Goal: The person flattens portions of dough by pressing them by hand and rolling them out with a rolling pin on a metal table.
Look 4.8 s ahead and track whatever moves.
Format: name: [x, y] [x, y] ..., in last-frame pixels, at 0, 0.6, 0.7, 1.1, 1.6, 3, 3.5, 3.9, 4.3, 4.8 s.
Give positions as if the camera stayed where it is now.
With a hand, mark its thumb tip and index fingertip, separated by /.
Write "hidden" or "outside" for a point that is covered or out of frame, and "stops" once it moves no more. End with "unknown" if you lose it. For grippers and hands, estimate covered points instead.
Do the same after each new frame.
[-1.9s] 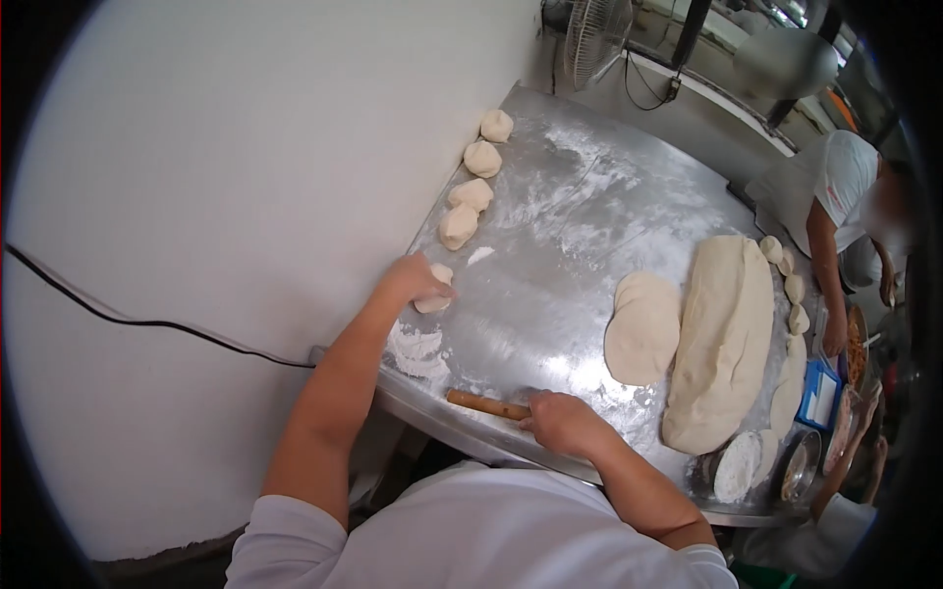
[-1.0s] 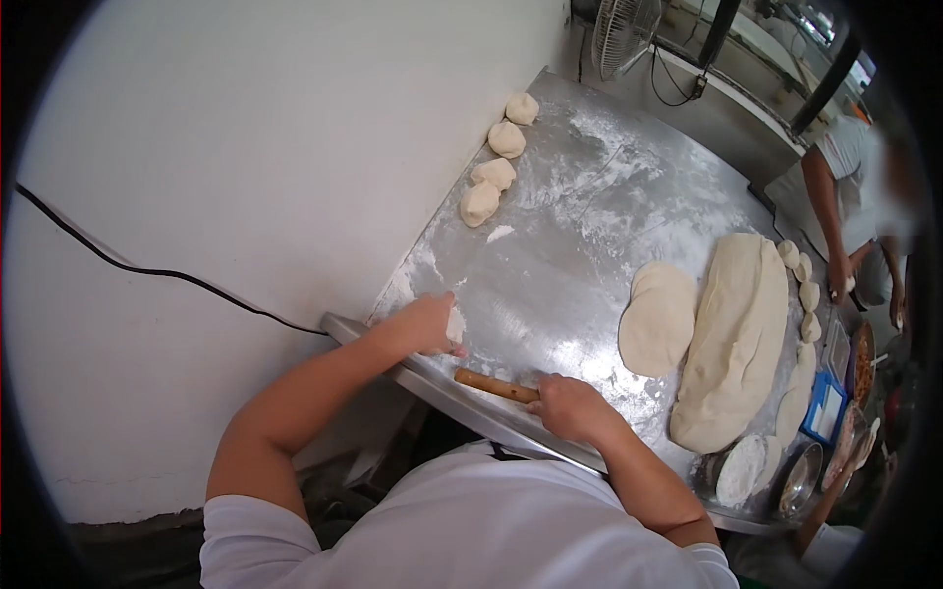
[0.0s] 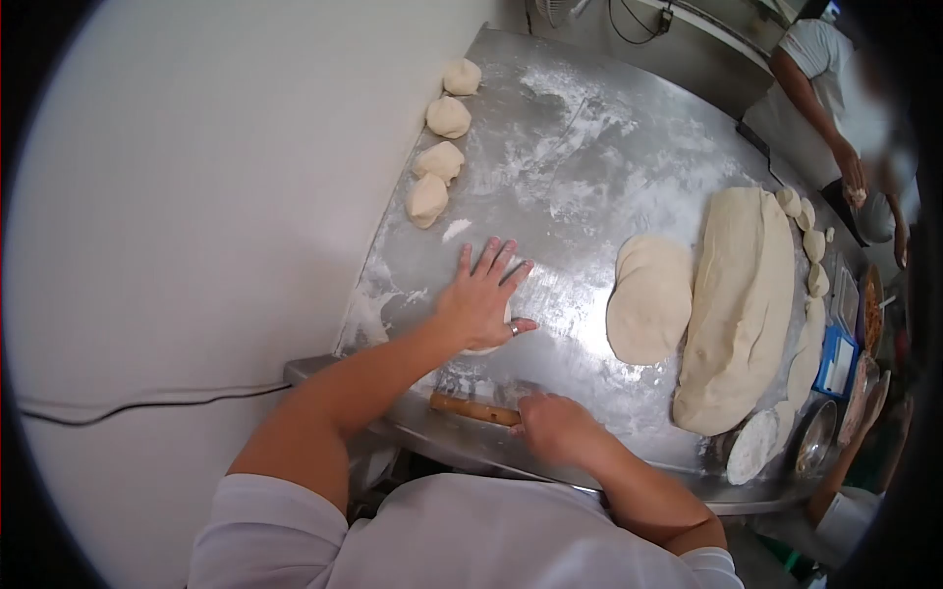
wooden rolling pin: [508, 417] [524, 395] [525, 390] [513, 392] [528, 382] [503, 333] [509, 340] [480, 281] [498, 325] [500, 328]
portion of dough: [482, 324] [478, 320] [478, 320] [478, 323] [481, 315] [447, 312] [452, 292] [440, 296] [445, 304] [454, 286]
left hand: [532, 321]/[524, 258] [523, 295]/[508, 237] [508, 305]/[495, 241] [509, 363]/[528, 299] [509, 321]/[509, 273] [452, 313]/[444, 301] [453, 288]/[440, 278] [440, 286]/[427, 274] [451, 303]/[437, 293] [457, 277]/[449, 265]
right hand: [514, 433]/[530, 419] [530, 411]/[545, 390] [530, 408]/[544, 386] [522, 412]/[536, 393] [542, 393]/[544, 375] [494, 312]/[501, 271] [506, 328]/[513, 294] [455, 230]/[474, 194] [497, 313]/[503, 276] [505, 321]/[511, 288]

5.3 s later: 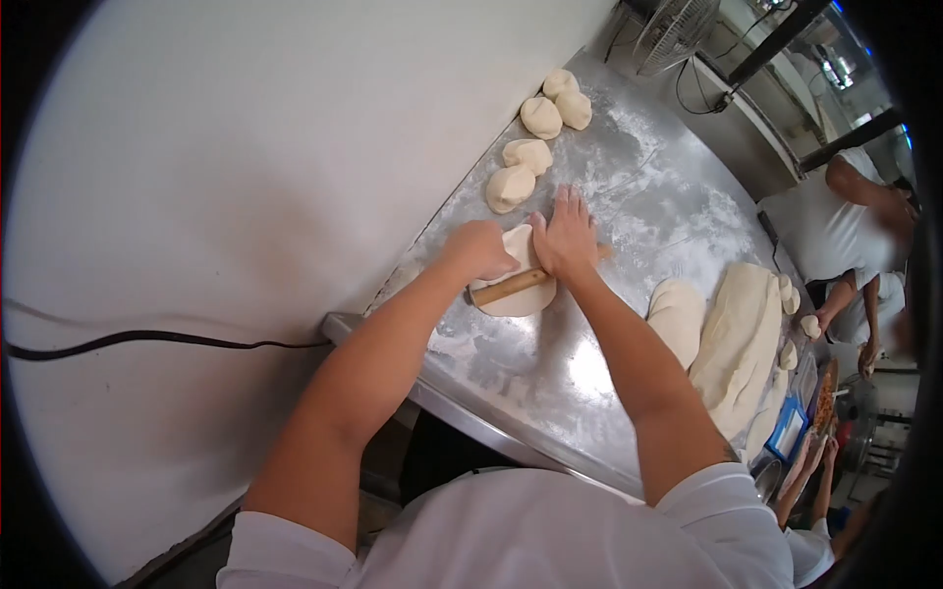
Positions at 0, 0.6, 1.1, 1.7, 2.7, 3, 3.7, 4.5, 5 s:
wooden rolling pin: [542, 274] [547, 296] [562, 329] [565, 339] [556, 312] [549, 276] [559, 314] [561, 318] [568, 327]
portion of dough: [514, 271] [510, 281] [509, 292] [518, 282] [516, 289] [516, 271] [511, 274] [514, 288] [507, 281]
left hand: [516, 270]/[492, 254] [518, 278]/[498, 264] [513, 288]/[495, 280] [519, 283]/[507, 263] [523, 295]/[517, 278] [521, 261]/[506, 246] [518, 262]/[503, 247] [508, 283]/[497, 263] [506, 269]/[489, 249]
right hand: [540, 219]/[563, 192] [545, 243]/[566, 214] [572, 313]/[583, 283] [573, 337]/[580, 307] [554, 275]/[576, 242] [549, 225]/[570, 199] [563, 293]/[576, 258] [567, 300]/[579, 268] [576, 312]/[585, 282]

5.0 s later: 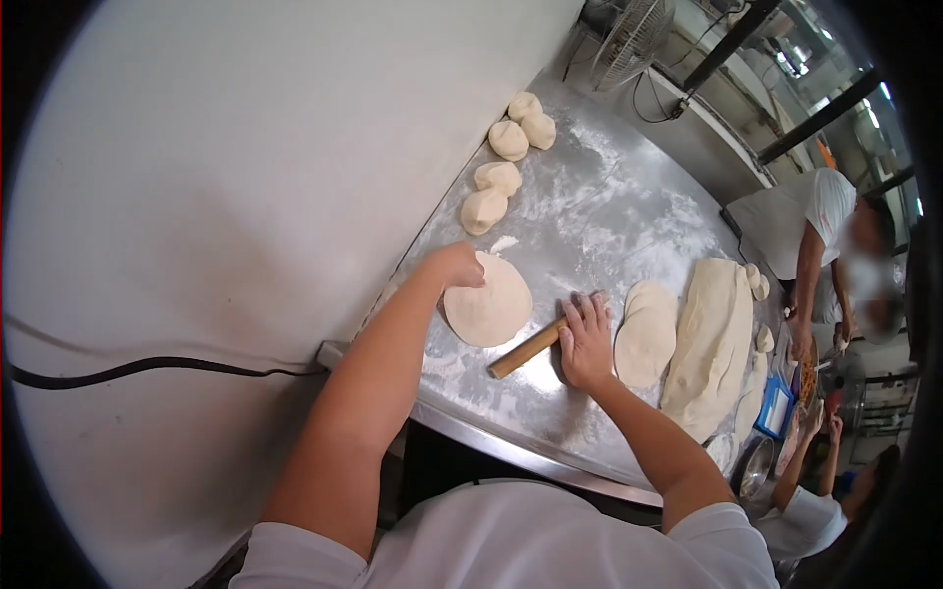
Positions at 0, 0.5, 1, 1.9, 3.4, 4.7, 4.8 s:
wooden rolling pin: [550, 336] [543, 326] [536, 324] [518, 281] [525, 297] [524, 268] [523, 265]
portion of dough: [488, 299] [490, 297] [489, 313] [486, 295] [490, 297] [509, 286] [508, 285]
left hand: [486, 287]/[467, 270] [506, 293]/[488, 276] [505, 291]/[481, 283] [492, 281]/[471, 266] [502, 290]/[489, 263] [492, 239]/[471, 256] [491, 236]/[468, 253]
right hand: [557, 321]/[561, 292] [547, 308]/[554, 282] [530, 288]/[544, 257] [509, 224]/[533, 204] [526, 252]/[541, 235] [518, 224]/[542, 197] [517, 222]/[539, 195]

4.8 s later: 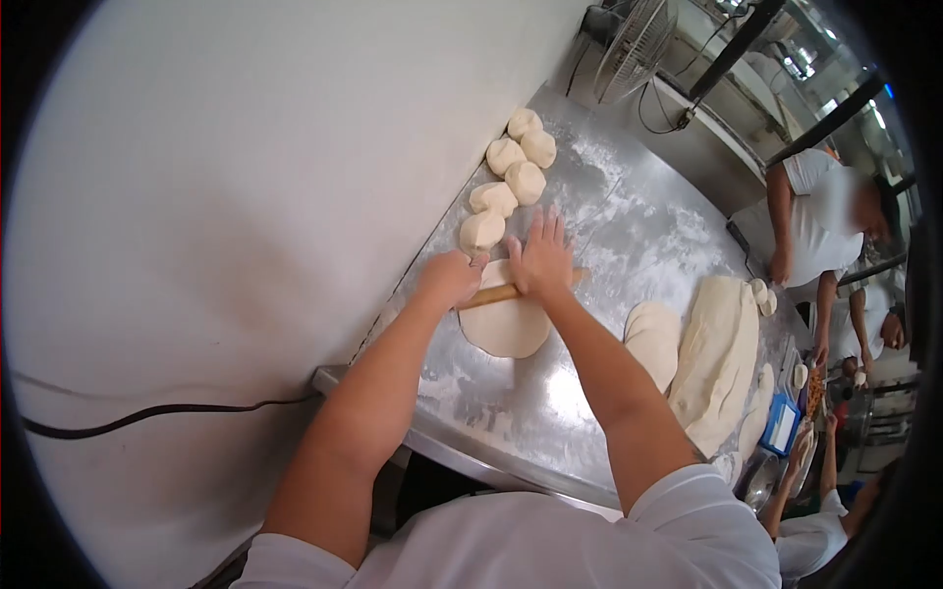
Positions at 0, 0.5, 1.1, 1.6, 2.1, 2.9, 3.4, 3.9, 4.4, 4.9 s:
wooden rolling pin: [520, 289] [540, 374] [527, 346] [518, 318] [525, 350] [533, 370] [522, 329] [519, 335] [543, 386] [532, 340]
portion of dough: [504, 309] [507, 326] [489, 340] [486, 328] [489, 327] [489, 335] [480, 318] [482, 315] [526, 332] [505, 324]
left hand: [487, 261]/[466, 277] [504, 318]/[489, 296] [476, 333]/[458, 315] [467, 303]/[449, 292] [482, 296]/[461, 287] [476, 334]/[468, 317] [481, 281]/[457, 277] [481, 304]/[468, 286] [527, 319]/[522, 310] [477, 318]/[452, 314]
right hand: [514, 246]/[538, 217] [548, 389]/[565, 363] [516, 301]/[545, 270] [510, 293]/[534, 260] [522, 362]/[534, 330] [532, 354]/[548, 323] [519, 305]/[546, 274] [518, 333]/[535, 308] [546, 396]/[562, 368] [533, 308]/[557, 275]

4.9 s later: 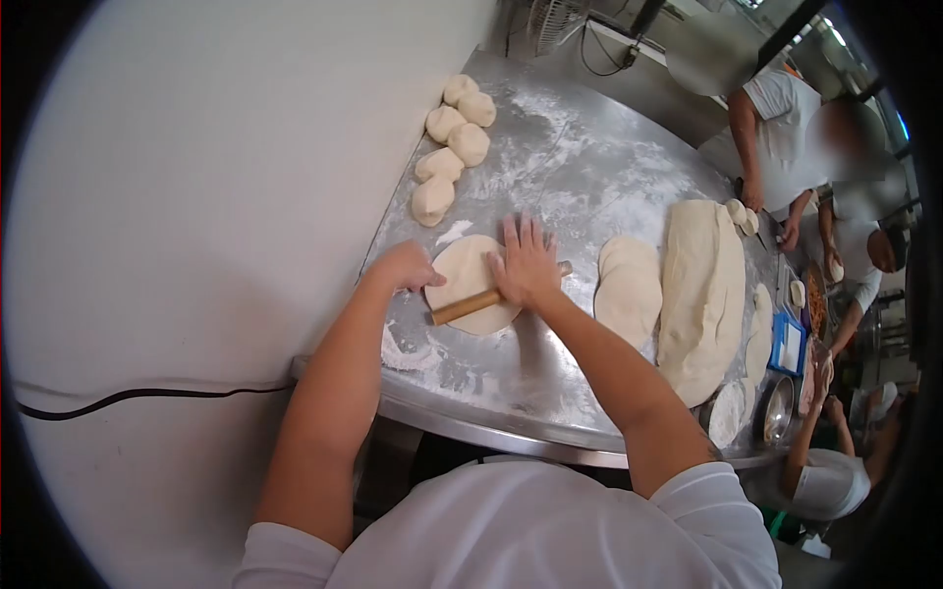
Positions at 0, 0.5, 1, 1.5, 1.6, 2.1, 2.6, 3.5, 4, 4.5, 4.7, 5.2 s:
wooden rolling pin: [502, 294] [486, 266] [490, 273] [503, 307] [512, 319] [507, 312] [483, 262] [496, 386] [516, 387] [524, 382] stops
portion of dough: [473, 284] [467, 277] [464, 272] [466, 266] [470, 270] [463, 277] [457, 272] [489, 276] [633, 325] [626, 322] stops
portion of dough: [432, 200] [432, 200] [432, 200] [432, 200] [432, 200] [432, 200] [432, 200] [432, 200] [432, 200] [432, 200] [432, 200] [432, 227]
left hand: [444, 284]/[420, 285] [439, 253]/[421, 261] [422, 254]/[409, 253] [441, 265]/[416, 260] [451, 255]/[432, 252] [446, 265]/[439, 262] [425, 242]/[404, 250] [486, 258]/[484, 255] [646, 321]/[640, 299] [616, 275]/[609, 260] [534, 240]/[526, 218] [446, 250]/[436, 203]
right hand: [495, 262]/[514, 225] [465, 222]/[488, 184] [479, 241]/[501, 199] [513, 311]/[519, 282] [523, 327]/[528, 298] [513, 300]/[525, 263] [475, 231]/[496, 199] [523, 397]/[516, 383] [537, 399]/[531, 384] [543, 392]/[536, 385] [548, 390]/[540, 381] [544, 394]/[542, 379]

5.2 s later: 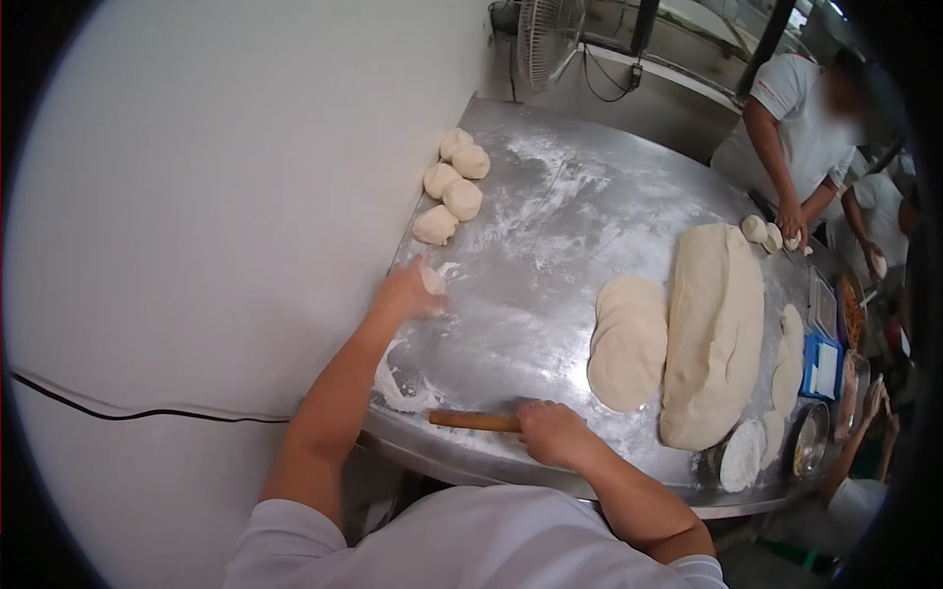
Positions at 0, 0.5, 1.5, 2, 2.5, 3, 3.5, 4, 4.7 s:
portion of dough: [427, 283] [387, 329] [447, 341] [440, 346] [440, 346] [440, 346] [452, 349] [467, 343] [475, 352]
left hand: [440, 303]/[430, 260] [395, 338]/[382, 312] [453, 357]/[437, 320] [385, 354]/[372, 355] [392, 349]/[389, 331] [446, 329]/[445, 328] [477, 321]/[459, 321] [479, 300]/[461, 316] [530, 350]/[522, 300]

